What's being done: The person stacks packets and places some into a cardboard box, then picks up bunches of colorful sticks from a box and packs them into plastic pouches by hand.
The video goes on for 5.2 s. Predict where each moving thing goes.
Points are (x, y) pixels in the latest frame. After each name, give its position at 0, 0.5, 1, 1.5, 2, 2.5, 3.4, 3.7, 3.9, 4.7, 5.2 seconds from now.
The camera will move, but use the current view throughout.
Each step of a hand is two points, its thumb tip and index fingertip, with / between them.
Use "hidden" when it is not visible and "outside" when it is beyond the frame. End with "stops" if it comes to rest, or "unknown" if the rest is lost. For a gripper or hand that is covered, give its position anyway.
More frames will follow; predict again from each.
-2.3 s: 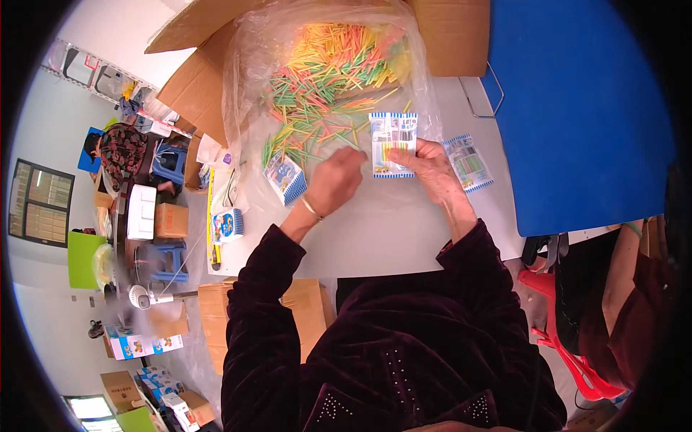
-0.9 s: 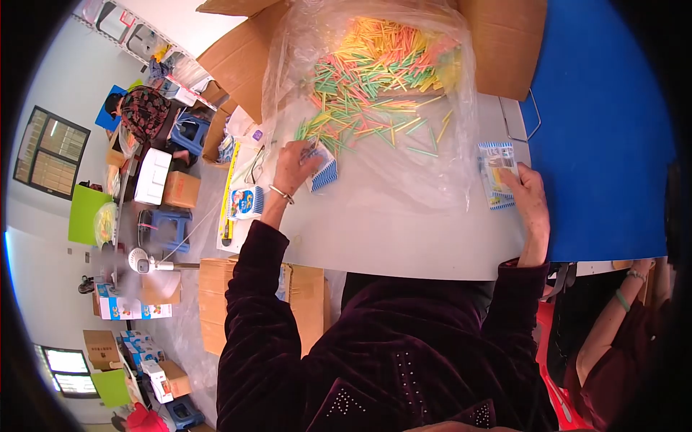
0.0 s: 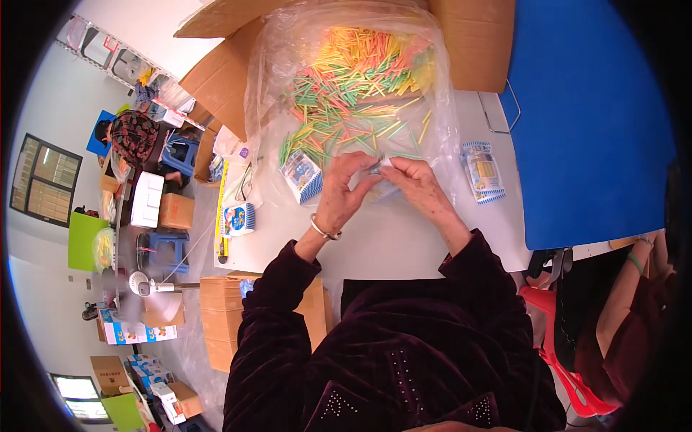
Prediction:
blue-and-white plastic pouch: (378, 177) (375, 182) (369, 192) (366, 211) (370, 213) (371, 213) (371, 213) (389, 157) (393, 140) (388, 152) (381, 180)
bunch of colorful sticks: hidden hidden hidden hidden hidden (318, 109) (317, 108) (339, 130) (355, 132) (336, 129) (343, 137)
left hand: (377, 179)/(372, 161) (365, 179)/(365, 173) (355, 181)/(352, 175) (309, 155)/(320, 131) (312, 143)/(320, 121) (318, 134)/(326, 116) (316, 116)/(318, 111) (344, 119)/(352, 119) (365, 132)/(371, 128) (331, 115)/(342, 116) (343, 124)/(360, 129)
right hand: (382, 174)/(381, 176) (382, 186)/(380, 180) (378, 191)/(389, 194) (375, 205)/(383, 205) (376, 209)/(385, 211) (376, 209)/(384, 210) (377, 207)/(379, 207) (392, 161)/(383, 163) (398, 144)/(392, 140) (397, 153)/(393, 153) (390, 180)/(384, 181)

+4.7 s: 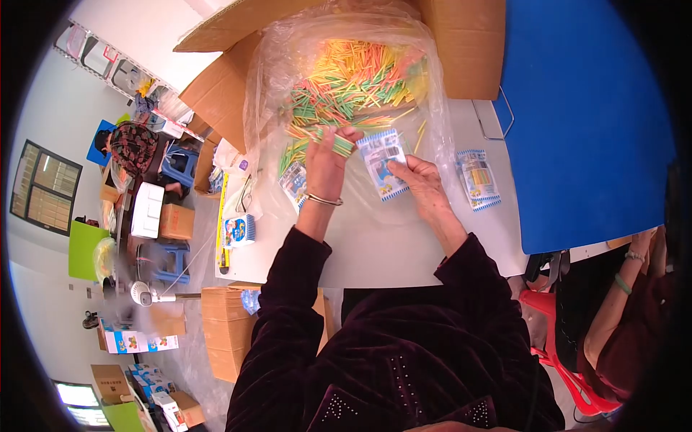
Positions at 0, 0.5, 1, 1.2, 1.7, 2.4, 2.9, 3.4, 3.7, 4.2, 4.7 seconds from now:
blue-and-white plastic pouch: (384, 164) (379, 192) (380, 192) (378, 187) (377, 180) (379, 186) (473, 180) stops
blue-and-white plastic pouch: (295, 185) (295, 185) (295, 185) (295, 185) (295, 185) (295, 185) (295, 185) (301, 184) (361, 195) (370, 194) (366, 205)
bunch of colorful sticks: (333, 141) (340, 150) (355, 165) (364, 165) (377, 185) (382, 195) (471, 186) (475, 182) stops
left hand: (327, 128)/(339, 129) (339, 138)/(356, 142) (363, 165)/(372, 155) (366, 169)/(365, 146) (364, 168)/(360, 147) (379, 177)/(376, 153) (300, 188)/(290, 173) (296, 176)/(292, 170) (358, 192)/(357, 177) (356, 185)/(356, 180) (341, 150)/(341, 131)
right hand: (392, 164)/(388, 164) (386, 191)/(381, 192) (386, 193)/(380, 192) (388, 187)/(380, 184) (389, 179)/(378, 175) (385, 194)/(378, 191) (478, 182)/(486, 171) (388, 181)/(397, 163) (369, 195)/(373, 190) (374, 195)/(380, 196) (373, 204)/(383, 205)

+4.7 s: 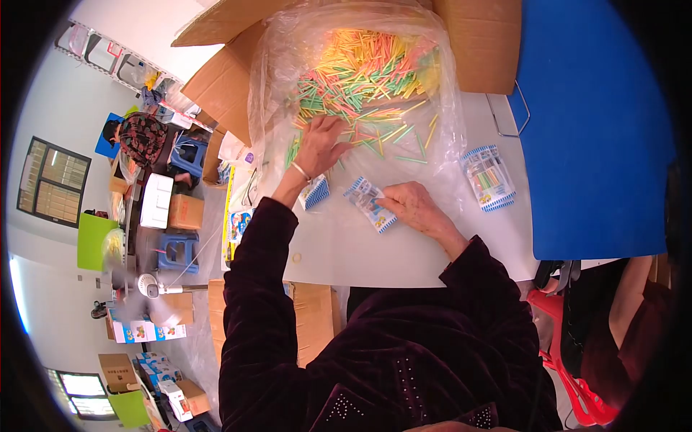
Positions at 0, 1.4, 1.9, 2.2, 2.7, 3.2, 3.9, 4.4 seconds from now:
blue-and-white plastic pouch: (372, 204) (383, 211) (382, 215) (381, 216) stops
left hand: (348, 144)/(348, 124) (377, 128)/(380, 118) (379, 124)/(384, 117) (353, 110)/(356, 102) (347, 150)/(348, 121) (341, 144)/(348, 118) (336, 138)/(339, 123) (334, 129)/(337, 116)
right hand: (381, 201)/(391, 202) (382, 212)/(392, 215) stops

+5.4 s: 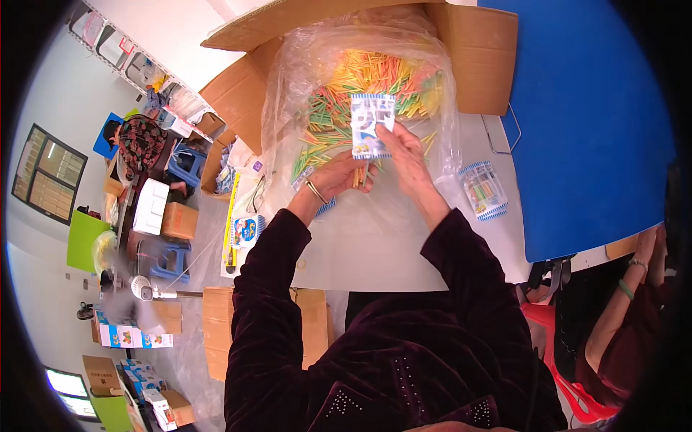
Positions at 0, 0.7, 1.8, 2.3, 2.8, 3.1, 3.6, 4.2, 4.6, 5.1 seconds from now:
blue-and-white plastic pouch: (372, 125) (352, 134) (377, 137) (374, 147) (371, 177) (372, 178) (372, 185) stops
bunch of colorful sticks: (360, 173) (369, 183) (356, 156) (326, 152) (323, 145) (329, 149) stops
left hand: (364, 156)/(373, 157) (374, 166)/(383, 172) (364, 145)/(364, 136) (327, 131)/(338, 130) (320, 128)/(334, 130) (331, 135)/(343, 138) (332, 136)/(344, 138) (326, 134)/(341, 137) (322, 136)/(336, 138) unknown
right hand: (379, 127)/(372, 123) (359, 132)/(354, 132) (383, 138)/(379, 135) (377, 148)/(373, 145) (378, 176)/(371, 175) (379, 178)/(372, 177) (376, 180)/(371, 182) (376, 183)/(374, 188) (379, 183)/(375, 186) (379, 181)/(381, 191)

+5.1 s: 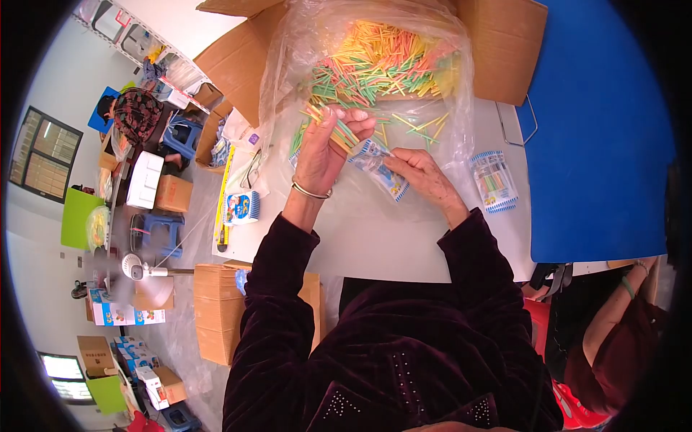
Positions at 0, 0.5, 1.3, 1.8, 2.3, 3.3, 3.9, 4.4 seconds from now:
blue-and-white plastic pouch: (379, 168) (382, 172) (382, 161) (393, 148) (383, 145) (392, 148) (418, 130) (406, 142)
bunch of colorful sticks: (336, 126) (339, 129) (369, 150) (395, 155) (386, 154) (392, 157) (415, 140) (405, 151)
right hand: (387, 163)/(388, 173) (390, 163)/(383, 173) (389, 159)/(376, 159) (407, 140)/(390, 131) (392, 163)/(383, 159) (399, 160)/(390, 160) (422, 142)/(413, 142) (412, 152)/(405, 159)

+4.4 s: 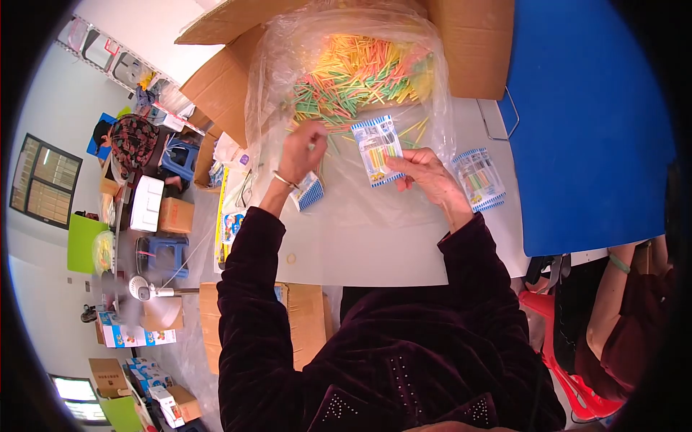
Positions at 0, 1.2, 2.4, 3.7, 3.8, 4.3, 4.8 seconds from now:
blue-and-white plastic pouch: (379, 151) (429, 157) (472, 170) stops
bunch of colorful sticks: (379, 160) (431, 165) (474, 172) stops
left hand: (321, 142)/(325, 133) (362, 143)/(368, 128) (288, 193)/(295, 187) (348, 300)/(355, 270) (328, 305)/(338, 275) (311, 283)/(323, 263) (333, 284)/(340, 268)
right hand: (389, 160)/(383, 168) (441, 167)/(438, 171) (399, 310)/(389, 293) (492, 167)/(398, 30) (489, 161)/(402, 28) (489, 124)/(431, 10) (480, 123)/(443, 9)

